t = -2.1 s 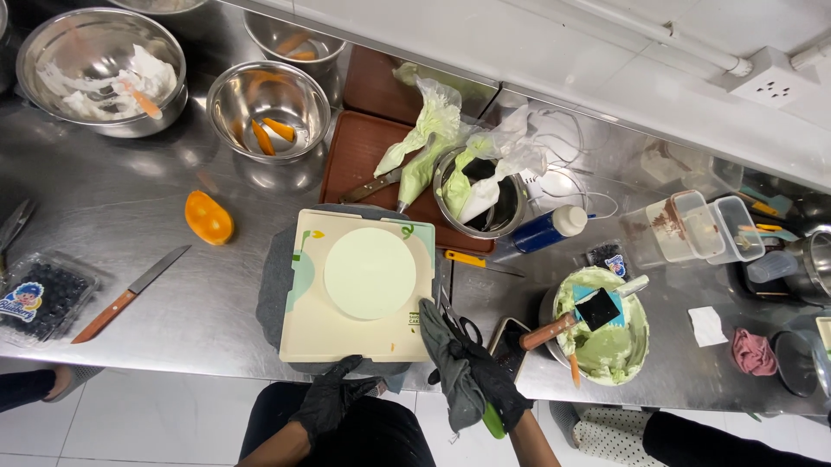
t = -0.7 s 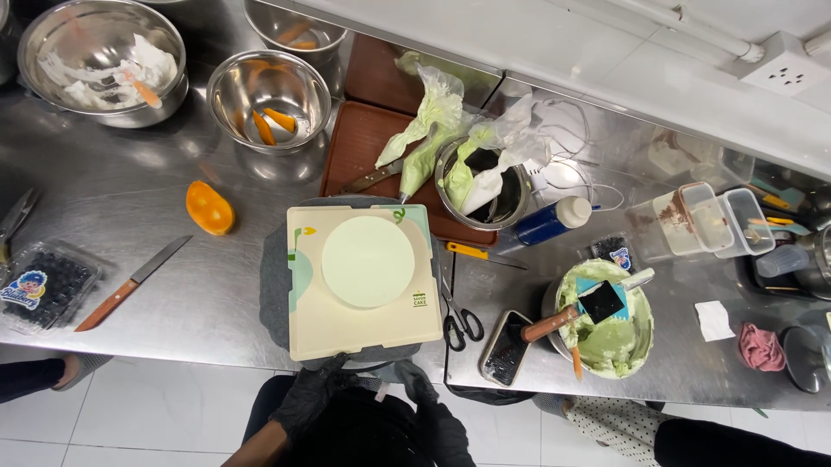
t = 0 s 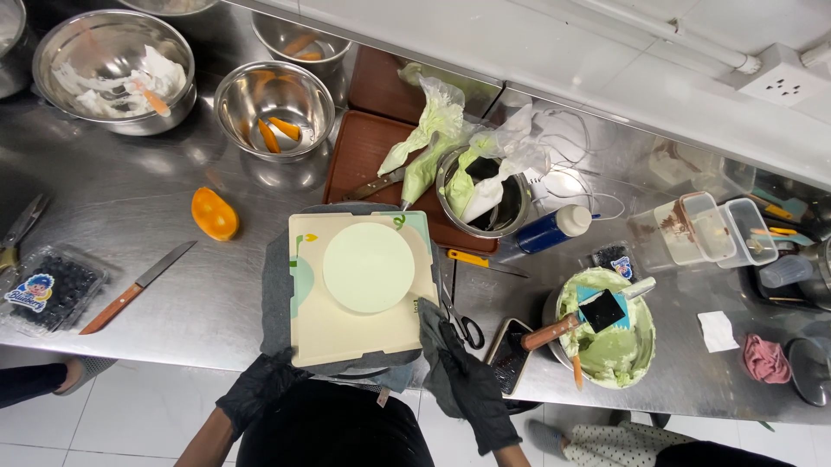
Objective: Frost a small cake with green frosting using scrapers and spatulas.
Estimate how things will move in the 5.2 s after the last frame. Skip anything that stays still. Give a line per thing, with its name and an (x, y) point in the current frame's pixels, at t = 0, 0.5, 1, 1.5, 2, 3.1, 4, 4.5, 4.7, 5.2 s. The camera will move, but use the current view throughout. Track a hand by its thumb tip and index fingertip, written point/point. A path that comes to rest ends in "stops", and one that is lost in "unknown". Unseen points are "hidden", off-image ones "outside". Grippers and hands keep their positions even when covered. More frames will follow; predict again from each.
grey wiping cloth: (438, 358) (430, 339) (428, 340) (420, 348) (405, 357) (462, 379) (494, 436) (495, 418) (468, 385) (486, 408)
green-handled spatula: hidden hidden hidden hidden hidden (493, 440) hidden hidden outside outside
left hand: (284, 348)/(303, 355) (302, 359)/(301, 359) (303, 360)/(300, 358) (308, 365)/(302, 367) (334, 378)/(332, 383) (345, 383)/(343, 384) (476, 394)/(476, 384) (447, 371)/(451, 348) (452, 388)/(449, 371) (475, 361)/(466, 357)
right hand: (444, 361)/(448, 336) (438, 352)/(435, 325) (432, 345)/(428, 319) (426, 367)/(424, 340) (413, 378)/(408, 349) (403, 368)/(397, 337) (492, 436)/(478, 425) unknown

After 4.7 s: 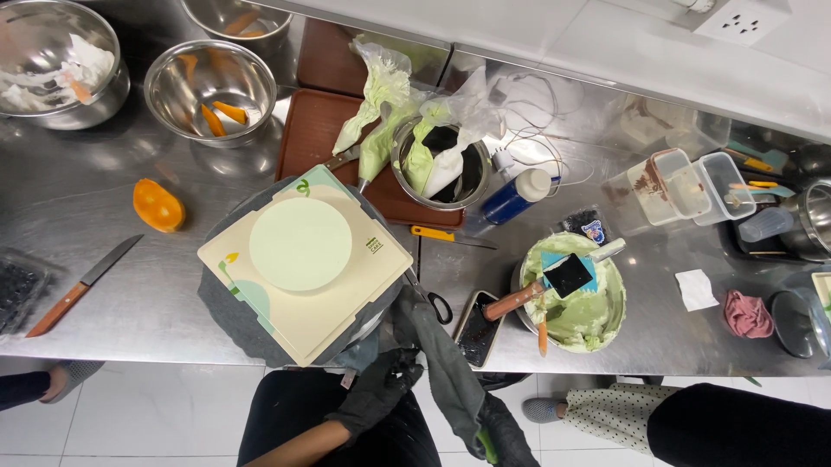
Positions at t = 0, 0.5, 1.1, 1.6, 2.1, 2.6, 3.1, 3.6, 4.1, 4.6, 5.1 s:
grey wiping cloth: (441, 363) (447, 383) (449, 367) (436, 368) (424, 369) (408, 343) (368, 367) (378, 366) (397, 346) (360, 370) (362, 373)
green-handled spatula: (487, 445) (492, 454) (500, 449) (488, 439) (442, 439) (447, 399) hidden hidden hidden hidden hidden
left hand: (414, 365)/(412, 349) (428, 336)/(421, 333) (409, 335)/(407, 343) (435, 362)/(422, 332) (429, 358)/(421, 341) (336, 392)/(347, 377) (295, 345)/(303, 344) (286, 345)/(294, 339) (288, 347)/(296, 350) (297, 350)/(306, 349) (308, 357)/(316, 361)
right hand: (486, 404)/(479, 404) (500, 402)/(478, 408) (487, 417)/(478, 409) (477, 418)/(471, 401) (407, 402)/(435, 339) (408, 337)/(415, 298) (372, 360)/(377, 320) (376, 357)/(381, 321) (389, 345)/(397, 308) (357, 368)/(360, 326) (359, 364)/(367, 324)

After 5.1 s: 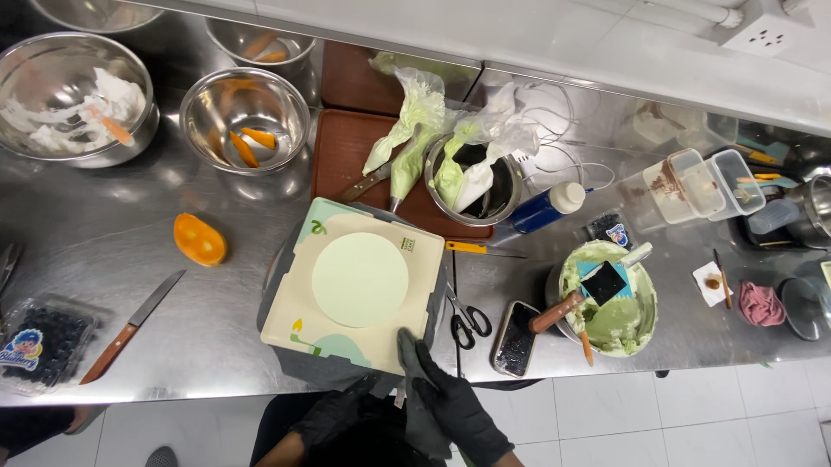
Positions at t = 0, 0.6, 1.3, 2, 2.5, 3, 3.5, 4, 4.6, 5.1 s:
green frosted cake on square cream board: (356, 285) (353, 299) (356, 296) (346, 296) (347, 297) (348, 303) (351, 301) stops
grey wiping cloth: (418, 396) (413, 359) (423, 362) (410, 404) (422, 373) (414, 391) (392, 416) (431, 363) (425, 374) (413, 388)
green-handled spatula: hidden (472, 459) (477, 448) outside (478, 454) outside (478, 463) (482, 445) (479, 456) outside
left hand: (354, 382)/(360, 384) (339, 383)/(344, 378) (319, 383)/(321, 384) (373, 398)/(378, 389) (266, 353)/(285, 348) (336, 393)/(336, 380) (370, 396)/(376, 385) (347, 378)/(354, 377) (353, 383)/(360, 380) (366, 386)/(373, 380)
right hand: (414, 388)/(416, 346) (413, 364)/(420, 323) (422, 361)/(425, 333) (405, 394)/(405, 350) (424, 373)/(422, 334) (414, 392)/(415, 360) (395, 411)/(394, 363) (426, 361)/(430, 322) (426, 371)/(423, 352) (417, 388)/(415, 345)

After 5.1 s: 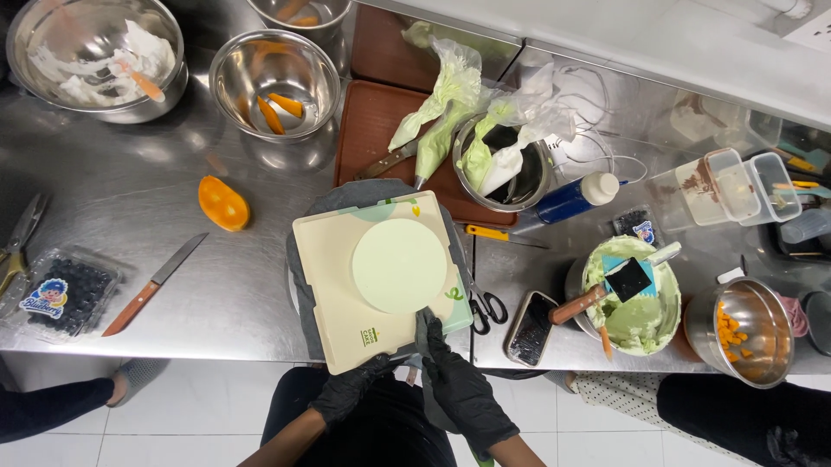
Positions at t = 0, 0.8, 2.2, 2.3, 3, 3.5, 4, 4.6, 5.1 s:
grey wiping cloth: (430, 367) (445, 347) (444, 347) (444, 349) (421, 368) (454, 337) (449, 341) (445, 342) (437, 348)
green-handled spatula: (483, 459) (501, 442) (507, 439) (507, 441) (495, 449) (519, 415) (510, 417) (509, 422) (506, 430)
left hand: (380, 360)/(387, 355) (369, 377)/(376, 361) (377, 363)/(377, 348) (377, 363)/(379, 349) (394, 366)/(401, 360) (351, 350)/(354, 323) (322, 335)/(331, 330) (328, 343)/(341, 340) (334, 355)/(351, 354)
right hand: (433, 368)/(435, 326) (441, 359)/(442, 316) (445, 354)/(444, 336) (442, 354)/(442, 333) (429, 372)/(424, 325) (452, 337)/(450, 302) (448, 340)/(443, 302) (445, 346)/(439, 315) (438, 352)/(434, 335)

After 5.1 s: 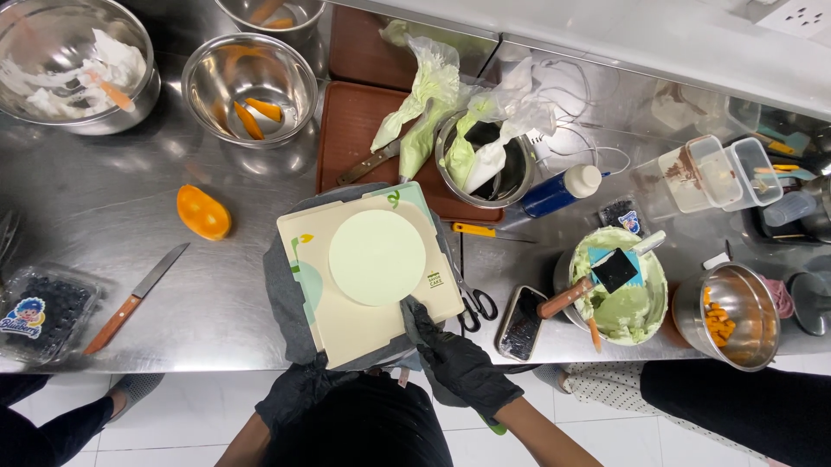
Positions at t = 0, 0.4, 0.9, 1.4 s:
grey wiping cloth: (423, 348) (414, 350) (409, 352) (403, 367)
green-handled spatula: (495, 425) (491, 431) (485, 434) (476, 427)
left hand: (322, 360)/(340, 358) (336, 360)/(360, 374) (368, 368)/(384, 373) (388, 375)/(391, 368)
right hand: (425, 351)/(420, 334) (420, 358)/(414, 338) (413, 354)/(403, 313) (403, 362)/(391, 319)

